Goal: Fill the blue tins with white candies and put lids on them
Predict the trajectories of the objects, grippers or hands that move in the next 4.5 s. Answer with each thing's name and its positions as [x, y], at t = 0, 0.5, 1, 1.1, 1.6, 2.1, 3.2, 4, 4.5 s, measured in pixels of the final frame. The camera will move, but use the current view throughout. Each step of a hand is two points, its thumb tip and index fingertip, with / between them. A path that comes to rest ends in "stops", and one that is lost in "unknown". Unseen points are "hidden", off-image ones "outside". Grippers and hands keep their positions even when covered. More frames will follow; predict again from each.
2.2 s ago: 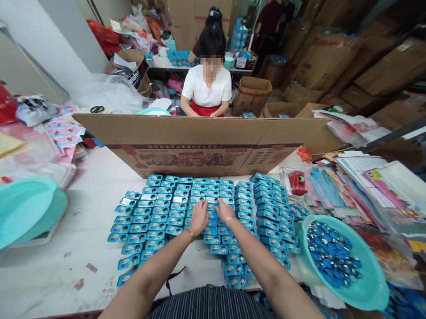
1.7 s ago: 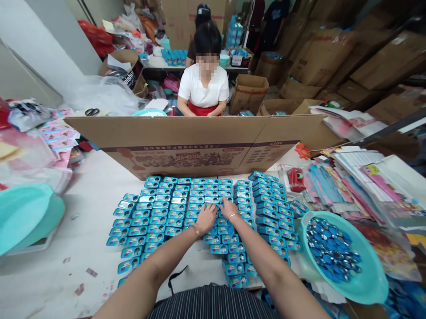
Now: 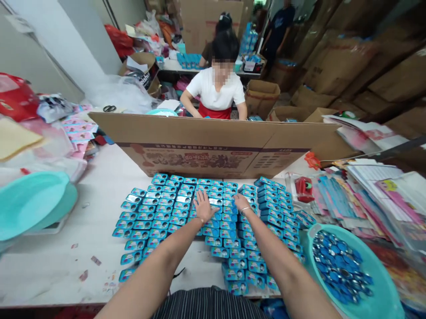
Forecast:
left hand: [216, 208]/[205, 190] [216, 198]/[203, 187] [218, 201]/[204, 187] stops

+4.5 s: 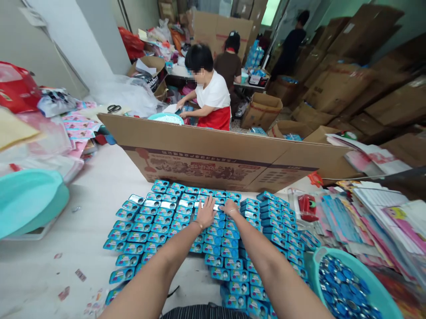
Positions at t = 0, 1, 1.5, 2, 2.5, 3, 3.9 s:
handful of round blue lids: hidden hidden hidden hidden [273, 224] [246, 209] hidden
left hand: [215, 210]/[216, 199] [220, 200]/[223, 199] [222, 201]/[219, 196] [223, 200]/[218, 195] [223, 202]/[221, 196] [223, 201]/[219, 196] [219, 201]/[219, 195]
right hand: [220, 206]/[223, 206] [276, 222]/[273, 222] [321, 266]/[322, 271] unknown

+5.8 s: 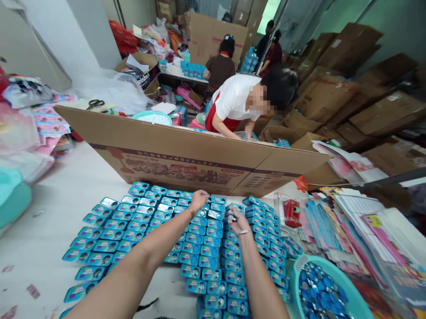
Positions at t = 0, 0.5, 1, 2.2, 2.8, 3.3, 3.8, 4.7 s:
handful of round blue lids: [232, 215] [230, 210] [230, 211] [234, 217] hidden hidden hidden outside
left hand: [209, 197]/[209, 196] [210, 200]/[214, 199] [210, 200]/[211, 200] [209, 201]/[210, 199] [212, 212]/[211, 202] [214, 212]/[211, 204] [215, 210]/[212, 206] [203, 305]/[208, 318]
right hand: [230, 206]/[230, 207] [227, 201]/[228, 205] [229, 204]/[228, 204] [234, 205]/[231, 214] [221, 201]/[225, 205] [224, 202]/[227, 206] unknown

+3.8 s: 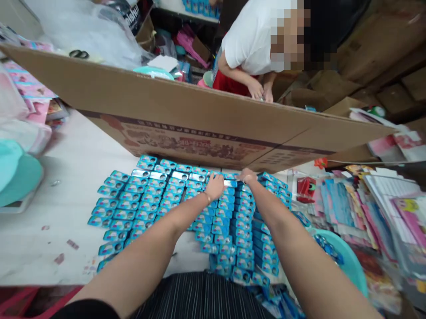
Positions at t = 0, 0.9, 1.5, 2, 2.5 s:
left hand: [226, 188]/[224, 183] [217, 269]/[222, 278] [202, 256]/[205, 254] [205, 246]/[206, 243] [207, 240]/[206, 237]

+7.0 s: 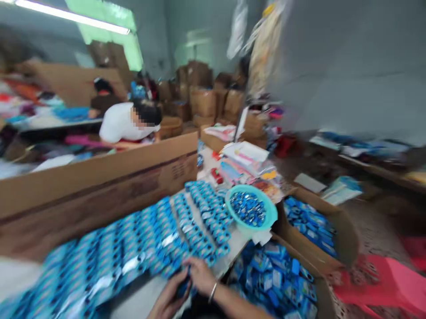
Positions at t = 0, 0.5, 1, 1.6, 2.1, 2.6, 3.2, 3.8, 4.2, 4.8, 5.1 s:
handful of round blue lids: [184, 284] [174, 285] [171, 290] hidden hidden [185, 269] hidden hidden hidden [188, 289] [189, 284]
right hand: [190, 268]/[181, 267] [197, 250]/[195, 248] [193, 248]/[195, 246] [221, 247]/[228, 252] [238, 215]/[241, 211] [253, 205]/[252, 210] [212, 256]/[210, 256] [215, 258]/[217, 264] [210, 261]/[215, 256] [219, 244]/[219, 247] [211, 244]/[209, 240]

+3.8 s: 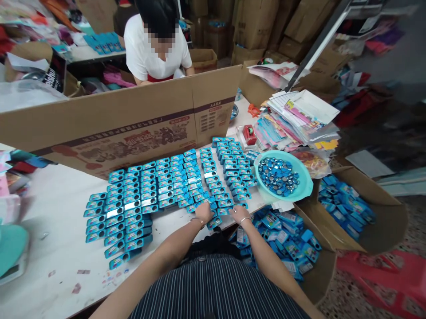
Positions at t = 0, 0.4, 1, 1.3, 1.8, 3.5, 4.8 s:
left hand: [212, 214]/[210, 212] [211, 213]/[210, 212] [209, 225]/[209, 220] [210, 221]/[209, 217] [211, 220]/[212, 212] [216, 200]/[217, 197] [228, 191]/[227, 196]
right hand: [230, 211]/[231, 216] [225, 212]/[230, 209] [236, 203]/[236, 204] [228, 200]/[227, 196] [229, 200]/[232, 197] [221, 189]/[220, 183] [227, 199]/[226, 187]

